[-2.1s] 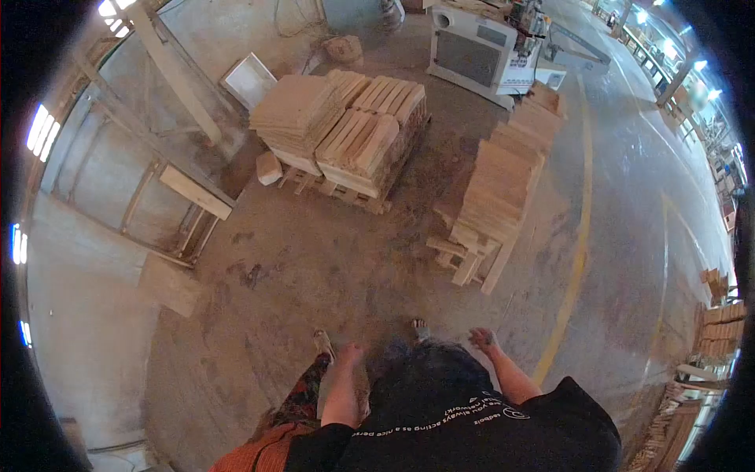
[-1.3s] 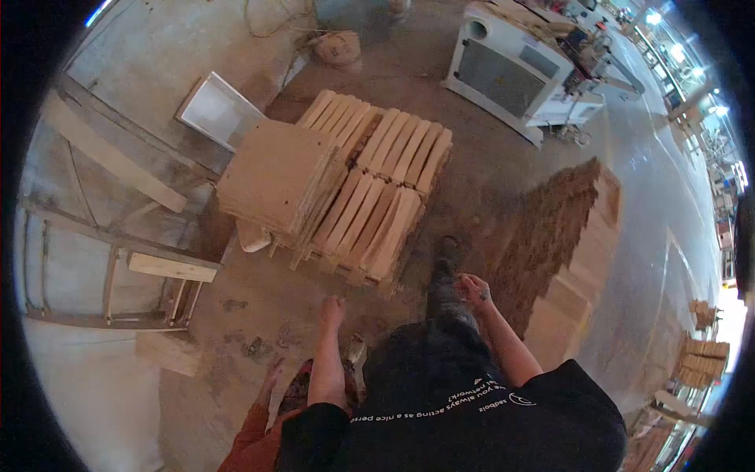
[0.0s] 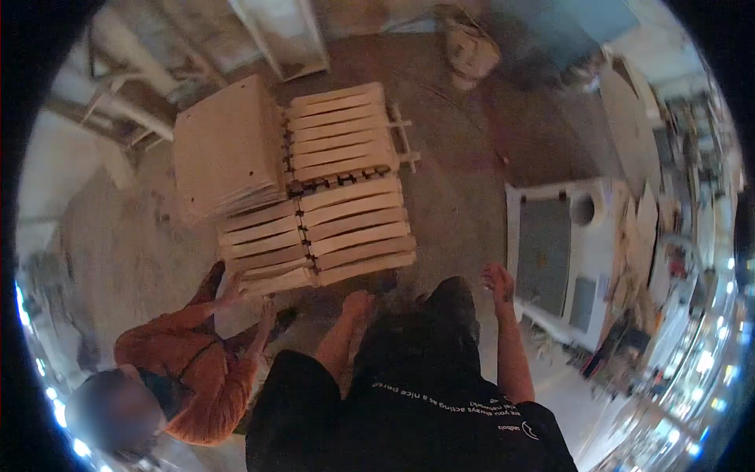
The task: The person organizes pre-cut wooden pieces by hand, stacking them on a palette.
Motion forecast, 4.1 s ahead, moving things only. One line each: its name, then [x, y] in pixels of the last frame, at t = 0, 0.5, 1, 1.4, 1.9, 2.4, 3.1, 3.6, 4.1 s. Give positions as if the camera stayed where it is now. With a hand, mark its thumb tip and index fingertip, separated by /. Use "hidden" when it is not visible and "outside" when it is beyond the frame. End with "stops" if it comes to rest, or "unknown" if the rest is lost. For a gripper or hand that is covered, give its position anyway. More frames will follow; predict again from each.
curved wooden slat: [352, 194] [352, 194] [352, 194] [337, 201] [364, 248] [341, 237] [340, 249] [346, 253] [350, 243]
bunch of curved wooden slats: [342, 156] [342, 156] [342, 156] [333, 167] [336, 220] [342, 233] [341, 235] [357, 182] [352, 146]
left hand: [372, 298]/[367, 301] [380, 295]/[381, 301] [359, 186]/[362, 197] [351, 183]/[352, 196] [379, 239]/[376, 250] [356, 238]/[351, 242] [342, 248]/[347, 249] [353, 241]/[353, 251] [350, 233]/[348, 244]
right hand: [494, 265]/[489, 264] [427, 176]/[430, 178] [357, 154]/[348, 144] [351, 167]/[343, 154] [356, 212]/[350, 204] [359, 232]/[355, 224] [354, 230]/[348, 222] [365, 180]/[362, 177] [365, 146]/[363, 136]

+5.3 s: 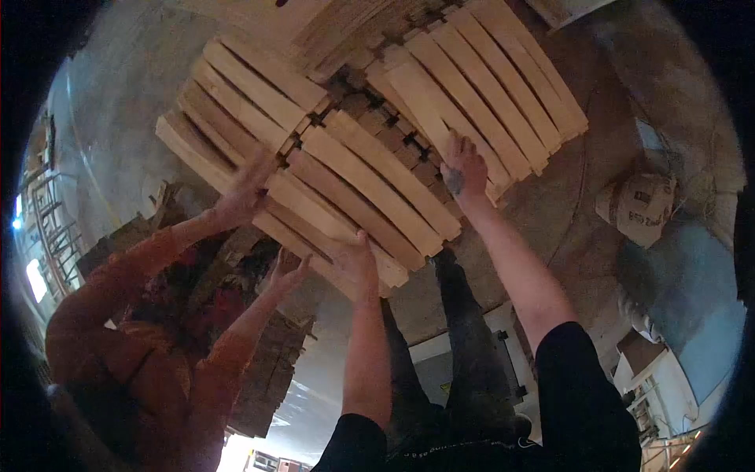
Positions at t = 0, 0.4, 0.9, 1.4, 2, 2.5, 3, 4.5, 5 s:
bunch of curved wooden slats: [434, 118] [431, 129] [430, 134] [450, 170] [464, 132] [462, 121] [452, 125] outside outside
left hand: [356, 237]/[328, 238] [394, 270]/[373, 263] [427, 256]/[418, 250] [424, 176]/[434, 172] [471, 102]/[456, 120] [481, 121]/[455, 127] [471, 117]/[454, 125] outside outside
right hand: [448, 158]/[455, 130] [448, 155]/[455, 130] [451, 159]/[456, 135] [472, 217]/[481, 181] [536, 199]/[531, 193] [515, 185]/[509, 183] [512, 176]/[516, 172] [524, 315]/[514, 316] [518, 306]/[506, 309]

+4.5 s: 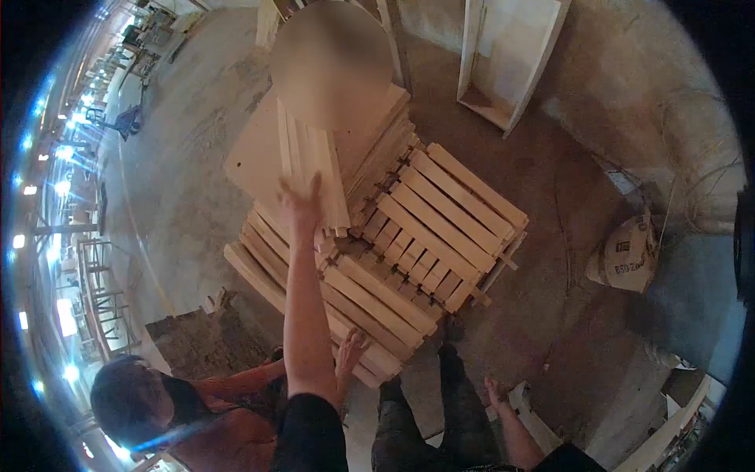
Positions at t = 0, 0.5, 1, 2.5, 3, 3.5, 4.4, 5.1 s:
bunch of curved wooden slats: [434, 224] [434, 224] [434, 224] [434, 224] [429, 244] [420, 247] [417, 263] [445, 303]
left hand: [317, 178]/[279, 176] [310, 206]/[279, 204] [276, 214]/[291, 209] [408, 318]/[408, 314] [439, 257]/[416, 259] [435, 255]/[416, 256] [429, 278]/[422, 277] [448, 343]/[437, 328]
right hand: [485, 378]/[484, 382] [482, 373]/[479, 378] [477, 381]/[477, 382] [483, 288]/[483, 289] [455, 288]/[463, 284] [458, 274]/[457, 274] [453, 287]/[452, 286] [447, 300]/[443, 296]

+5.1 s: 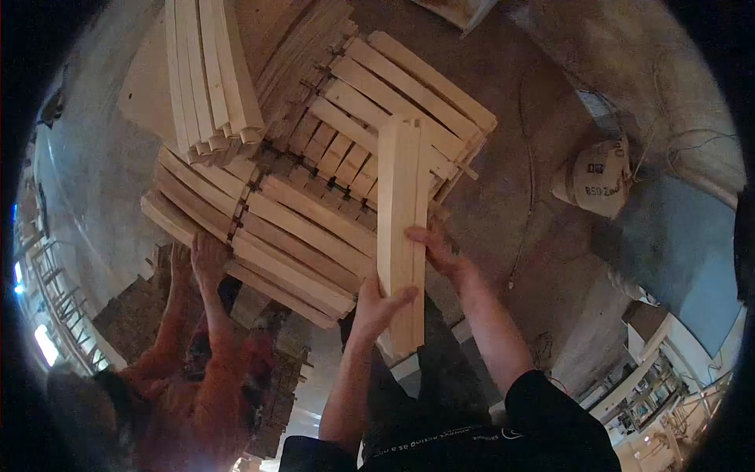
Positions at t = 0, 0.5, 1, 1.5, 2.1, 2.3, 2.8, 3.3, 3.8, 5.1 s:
bunch of curved wooden slats: [402, 230] [434, 261] [483, 360] [466, 386] [613, 261] [569, 192] [281, 42] [259, 37] [251, 30] [243, 79]
left hand: [414, 289]/[395, 267] [425, 355]/[402, 324] [429, 462]/[401, 452] outside outside outside [253, 101]/[276, 114] [214, 133]/[232, 124] [264, 51]/[263, 107] [294, 215]/[274, 239]
right hand: [407, 230]/[399, 223] [438, 319]/[429, 295] [476, 432]/[446, 396] [548, 462]/[499, 397] unknown

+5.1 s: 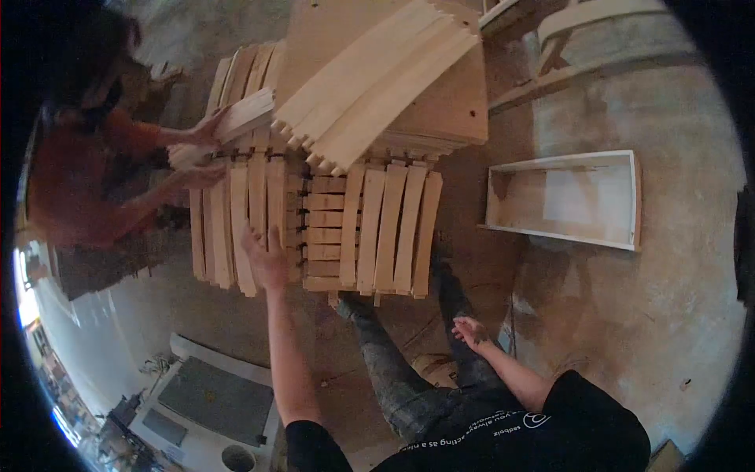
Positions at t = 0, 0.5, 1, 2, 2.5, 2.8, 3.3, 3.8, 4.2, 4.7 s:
bunch of curved wooden slats: [356, 73] [356, 73] [356, 73] [356, 73] [356, 73] [356, 73] [356, 73] [356, 73] [356, 73] [371, 58]
curved wooden slat: [350, 227] [350, 227] [354, 218] [394, 222] [389, 222] [387, 226] [344, 226] [389, 236] [451, 213] [460, 104]
left hand: [274, 231]/[247, 221] [323, 143]/[309, 148] [355, 250]/[338, 242] [395, 254]/[375, 248] [400, 242]/[381, 237] [400, 234]/[381, 230] [354, 250]/[336, 245] [392, 264]/[379, 265] [450, 247]/[447, 244] [312, 95]/[298, 101]
right hand: [456, 324]/[455, 320] [480, 318]/[474, 317] [483, 324]/[477, 323] [478, 325]/[471, 324] [482, 324]/[475, 323] [482, 324]/[475, 324] [478, 322]/[472, 324] [465, 317]/[459, 316] [452, 288]/[440, 274] [446, 143]/[457, 129]

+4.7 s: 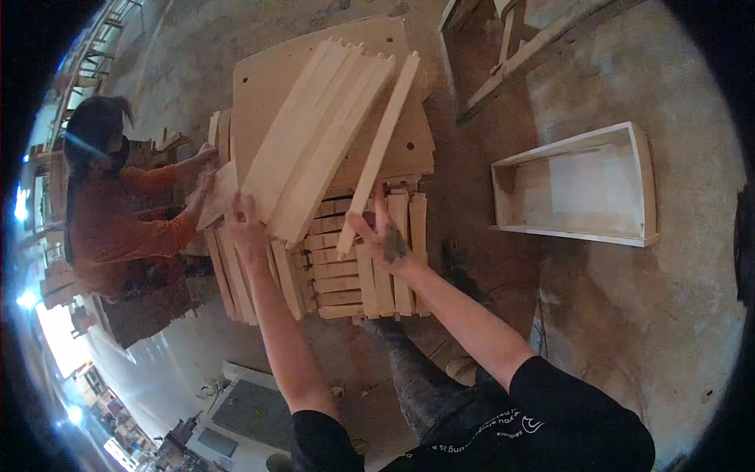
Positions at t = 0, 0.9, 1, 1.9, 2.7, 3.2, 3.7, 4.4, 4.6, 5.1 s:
bunch of curved wooden slats: [295, 127] [301, 134] [301, 134] [294, 142] [289, 149] [296, 152] stops
curved wooden slat: [380, 151] [358, 146] [357, 146] [362, 156] stops
left hand: [246, 194]/[244, 194] [278, 249]/[274, 229] [279, 242]/[281, 229] [294, 232]/[296, 227] [257, 225]/[262, 224] [324, 303]/[329, 297] [334, 336]/[329, 333] [353, 318]/[349, 306] [354, 318]/[350, 306] [359, 320]/[353, 309]
right hand: [351, 214]/[383, 178] [380, 264]/[385, 230] [397, 280]/[404, 248] [466, 338]/[481, 310] [463, 338]/[478, 311] [460, 340]/[471, 311] [446, 350]/[451, 324] [450, 358]/[455, 334] [444, 363]/[450, 337] [450, 363]/[459, 337]

